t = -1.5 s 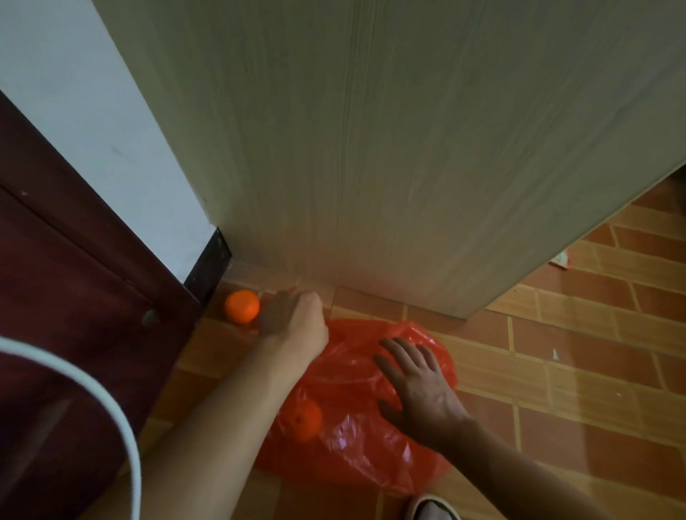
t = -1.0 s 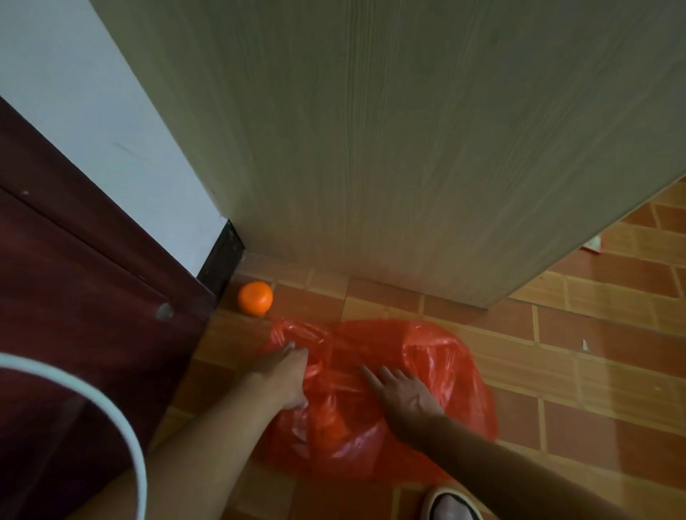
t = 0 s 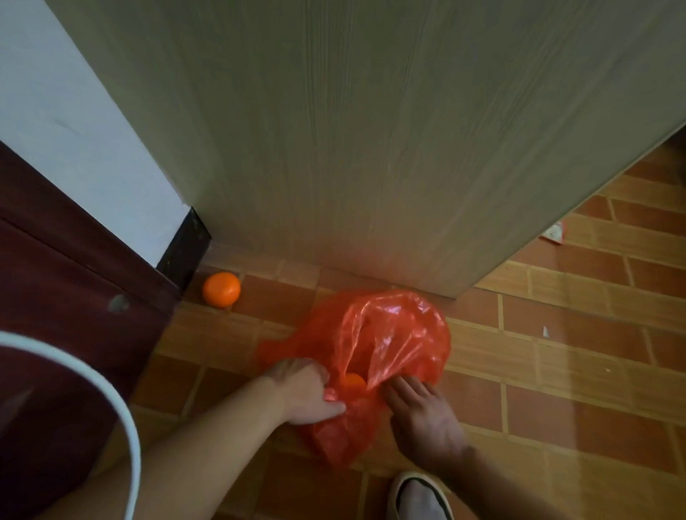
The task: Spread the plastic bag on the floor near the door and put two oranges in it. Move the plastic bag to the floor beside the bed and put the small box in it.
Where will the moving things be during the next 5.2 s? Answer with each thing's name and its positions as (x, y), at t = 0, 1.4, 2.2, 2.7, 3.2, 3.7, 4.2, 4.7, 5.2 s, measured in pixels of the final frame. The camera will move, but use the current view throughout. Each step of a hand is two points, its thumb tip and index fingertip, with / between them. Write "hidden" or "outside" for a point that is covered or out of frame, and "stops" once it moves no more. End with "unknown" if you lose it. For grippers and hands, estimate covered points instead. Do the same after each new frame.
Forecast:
red plastic bag: (362, 365) (337, 385) (322, 376) (308, 369) (321, 368) (325, 377) (331, 385) (333, 373) (409, 303)
orange: (353, 384) hidden (292, 414) (292, 414) (292, 414) (292, 414) (292, 414) (292, 414) (292, 399)
orange: (222, 289) (222, 289) (212, 295) (223, 287) (305, 344) (373, 440) (373, 440) (373, 440) (393, 380)
left hand: (345, 406)/(324, 385) (301, 378)/(273, 373) (196, 402)/(217, 369) (197, 361)/(198, 362) (229, 341)/(243, 338) (251, 340)/(263, 338) (249, 333)/(260, 307) (272, 325)/(277, 318) (256, 355)/(263, 330)
right hand: (397, 422)/(379, 395) (335, 390)/(345, 360) (218, 315)/(202, 269) (233, 304)/(222, 272) (311, 367)/(296, 318) (345, 359)/(335, 331) (362, 339)/(352, 334) (365, 326)/(367, 328) (543, 276)/(543, 281)

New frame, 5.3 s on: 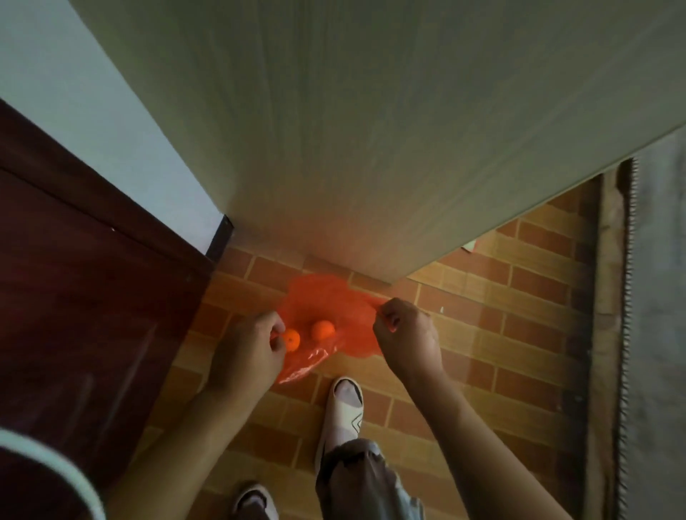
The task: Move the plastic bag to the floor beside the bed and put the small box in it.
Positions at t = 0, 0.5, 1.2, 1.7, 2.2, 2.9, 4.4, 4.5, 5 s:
red plastic bag: (327, 322) (458, 393) outside outside outside (683, 211) (532, 255) (526, 256) (532, 255)
orange: (289, 340) (359, 375) (657, 486) outside hidden hidden hidden hidden hidden
orange: (323, 330) (408, 365) (615, 359) outside (664, 253) (645, 221) (554, 259) stops
left hand: (280, 339)/(283, 332) (357, 392)/(369, 377) outside outside (666, 255)/outside (645, 219)/(658, 207) (498, 226)/(490, 230) (489, 233)/(481, 235) (535, 235)/(547, 218)
right hand: (380, 320)/(379, 319) (570, 393)/(559, 390) outside outside outside outside (543, 259)/(547, 248) (540, 266)/(540, 257) (521, 264)/(525, 249)

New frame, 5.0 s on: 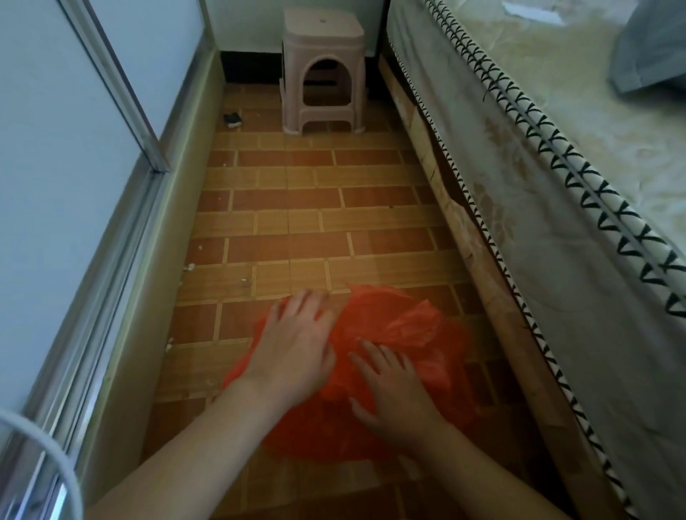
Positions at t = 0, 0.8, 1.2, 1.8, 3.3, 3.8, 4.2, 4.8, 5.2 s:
red plastic bag: (354, 375) (351, 389) (346, 397) (347, 410) (336, 412) (325, 420) (341, 413) (332, 418) (322, 419)
small red and white box: (284, 365) (284, 365) (284, 365) (284, 365) (279, 367) (307, 334) (352, 389) (403, 360) (325, 378)
left hand: (331, 341)/(339, 296) (343, 386)/(350, 346) (306, 405)/(320, 372) (302, 422)/(310, 411) (247, 448)/(246, 397) (239, 389)/(250, 381) (339, 407)/(332, 381) (306, 425)/(317, 420) (281, 426)/(297, 422)
right hand: (351, 400)/(352, 358) (365, 347)/(359, 301) (376, 397)/(374, 360) (378, 415)/(394, 364) (276, 379)/(287, 350) (320, 325)/(317, 322) (368, 389)/(362, 384) (401, 358)/(409, 358) (340, 377)/(338, 369)

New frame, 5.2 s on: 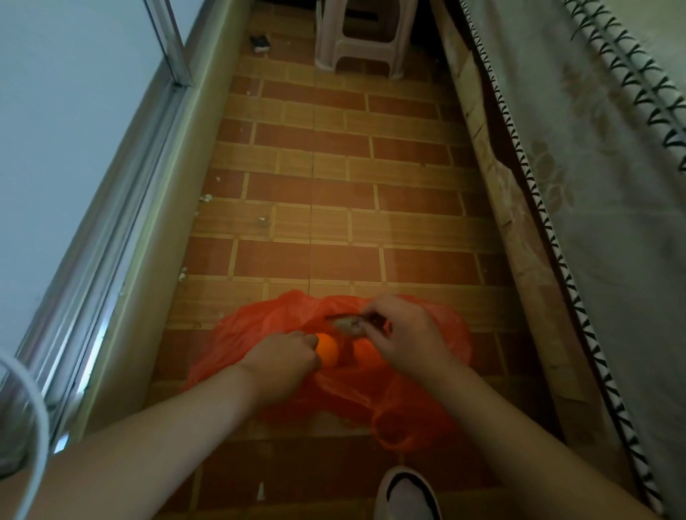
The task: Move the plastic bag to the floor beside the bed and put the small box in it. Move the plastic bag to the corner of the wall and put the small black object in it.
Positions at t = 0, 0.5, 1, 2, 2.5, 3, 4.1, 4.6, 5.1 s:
red plastic bag: (338, 365) (343, 363) (348, 368) (350, 364) (349, 358) (455, 388) hidden hidden hidden
orange: (323, 351) (323, 351) (323, 351) (323, 351) (329, 346) (376, 343) hidden hidden hidden
small red and white box: (352, 324) (351, 386) (353, 378) (353, 378) (363, 366) hidden hidden hidden hidden
left hand: (297, 366)/(312, 365) (319, 383)/(305, 383) (299, 355)/(288, 297) (269, 313)/(271, 306) (296, 281)/(269, 299) (198, 218)/(167, 232) unknown
right hand: (364, 326)/(364, 317) (369, 379)/(350, 370) (373, 398)/(380, 349) (396, 360)/(384, 341) (413, 310)/(397, 294) outside/(677, 217) unknown

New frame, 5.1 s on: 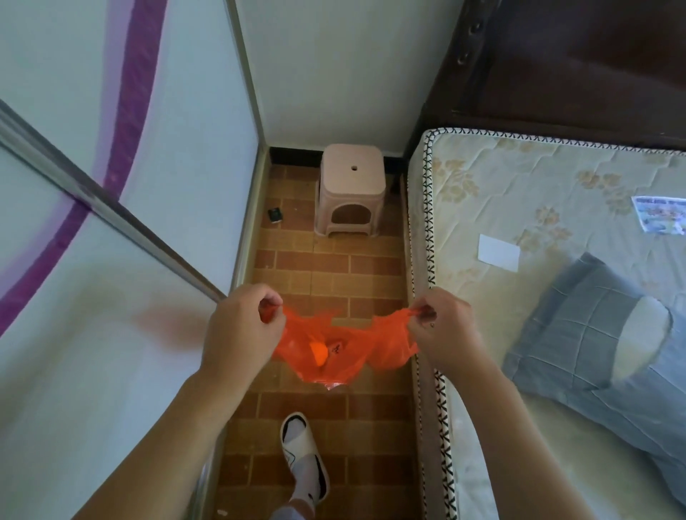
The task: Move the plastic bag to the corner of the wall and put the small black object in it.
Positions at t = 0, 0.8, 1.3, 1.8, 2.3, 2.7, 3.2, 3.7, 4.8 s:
red plastic bag: (338, 346) (322, 210) (320, 186) (306, 188) (296, 208) (301, 225) (295, 236) (297, 249) (300, 255)
orange: (317, 353) (312, 223) (311, 202) (302, 203) (292, 225) (287, 238) (281, 251) (281, 251) hidden
small red and white box: (337, 347) (328, 204) (327, 177) (312, 177) hidden hidden hidden hidden (301, 252)
left hand: (284, 310)/(283, 302) (285, 198)/(282, 191) (280, 182)/(277, 177) (276, 183)/(270, 178) (272, 208)/(272, 202) (280, 211)/(276, 203) (284, 219)/(261, 205) (273, 231)/(267, 216) (290, 263)/(287, 236)
right hand: (417, 321)/(410, 314) (374, 192)/(371, 185) (364, 169)/(362, 165) (348, 164)/(346, 159) (321, 191)/(328, 191) (299, 210)/(297, 194) (299, 246)/(297, 219) (303, 255)/(290, 236) (320, 265)/(311, 241)

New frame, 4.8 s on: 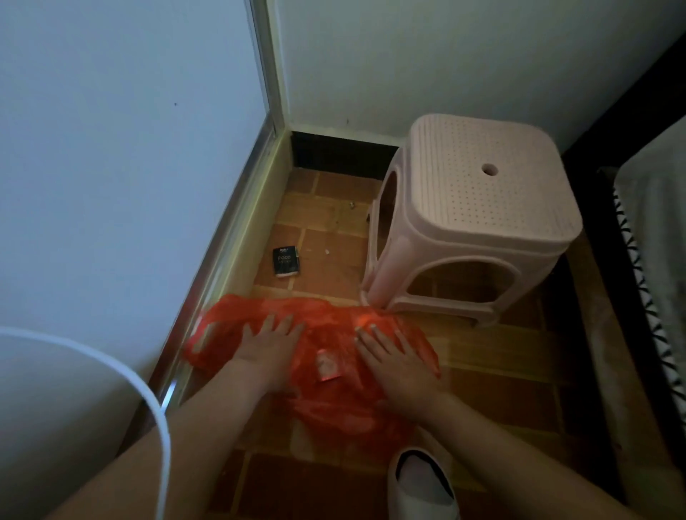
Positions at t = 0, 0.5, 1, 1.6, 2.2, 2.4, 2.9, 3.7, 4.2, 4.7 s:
red plastic bag: (327, 365) (321, 360) (333, 362) (331, 365) (329, 366) (329, 366) (329, 366) (337, 367) (340, 363) (344, 361)
small black packet: (285, 261) (285, 261) (285, 261) (285, 261) (284, 260) (289, 271) (289, 274) (320, 339) (333, 354) (333, 354)
left hand: (301, 389)/(302, 315) (305, 358)/(315, 313) (278, 366)/(291, 339) (286, 350)/(299, 310) (249, 350)/(259, 315) (251, 348)/(259, 314) (259, 348)/(264, 310) (241, 345)/(250, 324) (266, 325)/(272, 319) (291, 312)/(287, 311)
right hand: (374, 396)/(356, 334) (340, 385)/(322, 347) (378, 348)/(362, 312) (328, 322)/(322, 284) (292, 291)/(283, 257) (299, 296)/(289, 268) (295, 293)/(287, 259) (322, 362)/(315, 322) (354, 357)/(357, 314) (367, 344)/(369, 336)

